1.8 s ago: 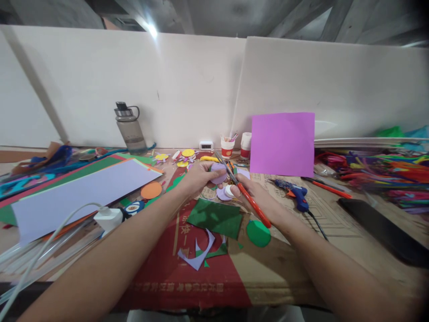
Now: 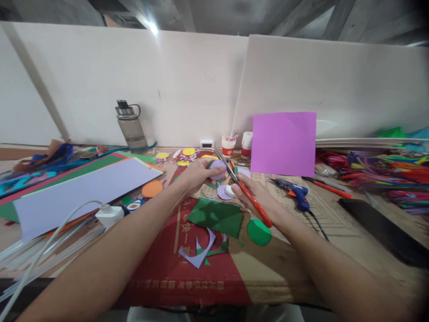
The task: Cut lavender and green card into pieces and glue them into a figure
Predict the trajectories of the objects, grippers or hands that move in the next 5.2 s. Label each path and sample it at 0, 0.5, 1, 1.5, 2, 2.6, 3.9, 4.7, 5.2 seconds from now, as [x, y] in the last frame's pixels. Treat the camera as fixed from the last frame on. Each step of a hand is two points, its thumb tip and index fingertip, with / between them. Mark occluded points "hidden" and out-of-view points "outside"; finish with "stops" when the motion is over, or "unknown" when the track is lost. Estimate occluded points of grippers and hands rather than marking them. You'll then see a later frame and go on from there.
red-handled scissors: [242, 187] [241, 186] [242, 186] [242, 186] [242, 187] [243, 188] [238, 162] stops
lavender card circle: [218, 170] [217, 169] [218, 170] [217, 170] [218, 171] [217, 173] [227, 177] [237, 174] [237, 172]
red cap with green card top: [212, 186] [212, 186] [212, 186] [212, 186] [212, 186] [212, 186] hidden [210, 178] [219, 175]
left hand: [230, 170]/[222, 174] [228, 167]/[222, 172] [228, 170]/[223, 174] [228, 167]/[225, 170] [229, 169]/[223, 173] [226, 169]/[223, 173] [230, 175]/[222, 169] [214, 177]/[209, 166] [227, 182]/[224, 163]
right hand: [230, 189]/[237, 192] [230, 189]/[236, 192] [231, 189]/[235, 192] [231, 188]/[234, 190] [231, 188]/[237, 192] [229, 189]/[238, 195] [231, 186]/[232, 168] [233, 181]/[234, 167] [234, 178]/[235, 164]

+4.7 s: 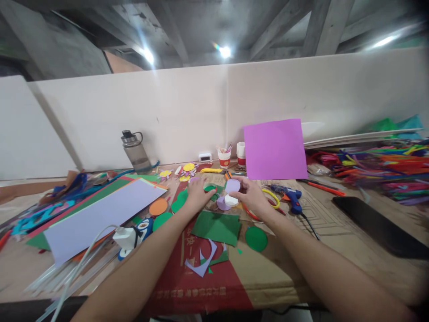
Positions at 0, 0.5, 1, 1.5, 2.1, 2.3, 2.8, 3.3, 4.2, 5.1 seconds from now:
lavender card circle: [232, 186] [232, 185] [227, 188] [229, 188] [231, 193] [233, 193] [232, 186] [237, 191] [244, 185] [239, 184]
red cap with green card top: [210, 191] [217, 188] [224, 191] [227, 191] [230, 196] [232, 196] [227, 184] [229, 191] [211, 188] [213, 193]
left hand: [214, 190]/[209, 180] [225, 194]/[221, 177] [235, 199]/[227, 181] [230, 188]/[228, 180] [234, 195]/[232, 187] [232, 195]/[232, 187] [230, 192]/[230, 181] [236, 200]/[230, 183] [208, 181]/[209, 181] [212, 186]/[213, 185]
right hand: [228, 194]/[229, 180] [229, 191]/[230, 177] [227, 195]/[224, 179] [230, 193]/[227, 178] [232, 194]/[231, 191] [234, 193]/[232, 190] [239, 179]/[233, 185] [237, 180]/[228, 189] [244, 179]/[237, 178] [234, 188]/[235, 182]

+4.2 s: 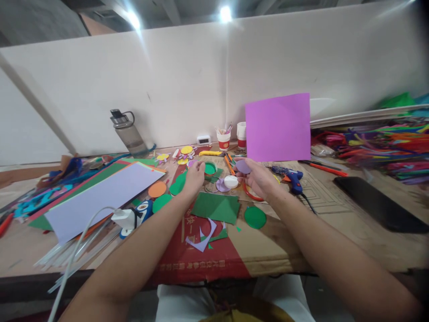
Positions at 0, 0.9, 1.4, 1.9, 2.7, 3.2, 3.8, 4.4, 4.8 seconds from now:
lavender card circle: [243, 166] [238, 166] [237, 171] [229, 176] [211, 165] [211, 166] [210, 165] [214, 165] [214, 165]
lavender card circle: [223, 185] [223, 185] [223, 185] [223, 185] [223, 185] [223, 185] [220, 182] [226, 163] [232, 169]
red cap with green card top: [209, 170] [211, 175] [210, 179] stops
left hand: [205, 163]/[207, 163] [210, 168]/[210, 167] [209, 172]/[210, 170] [230, 177]/[224, 179] [212, 165]/[208, 166] stops
right hand: [243, 160]/[236, 160] [233, 169]/[233, 163] [233, 175]/[233, 164] [225, 187]/[223, 165] [251, 205]/[241, 196] [231, 189]/[230, 187] [224, 182]/[226, 185] [238, 164]/[233, 165] [240, 166]/[240, 157]

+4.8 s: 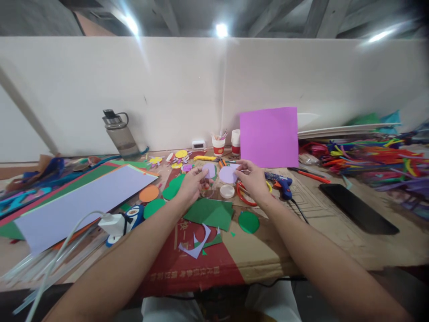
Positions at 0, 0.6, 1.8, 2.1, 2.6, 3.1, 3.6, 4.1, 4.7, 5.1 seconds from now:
lavender card circle: [209, 170] [202, 163] [219, 176] [219, 176] [223, 175] [217, 177] [223, 174] [219, 177] [217, 177] [215, 175]
lavender card circle: [228, 174] [229, 174] [223, 178] [223, 177] [223, 176] [219, 178] [222, 175] [221, 179] [219, 179] [230, 170]
left hand: [210, 170]/[206, 171] [206, 164]/[201, 166] [226, 179]/[221, 179] [225, 179]/[220, 180] [216, 169]/[221, 178] [224, 178]/[219, 179] [215, 168]/[218, 175] [224, 179]/[221, 179] [223, 178]/[219, 182] [216, 175]/[218, 178]
right hand: [235, 171]/[234, 163] [235, 172]/[234, 167] [225, 175]/[228, 177] [224, 176]/[228, 178] [227, 176]/[231, 178] [221, 179]/[227, 182] [225, 177]/[231, 180] [222, 180]/[229, 183] [222, 180]/[225, 183] [234, 170]/[239, 175]

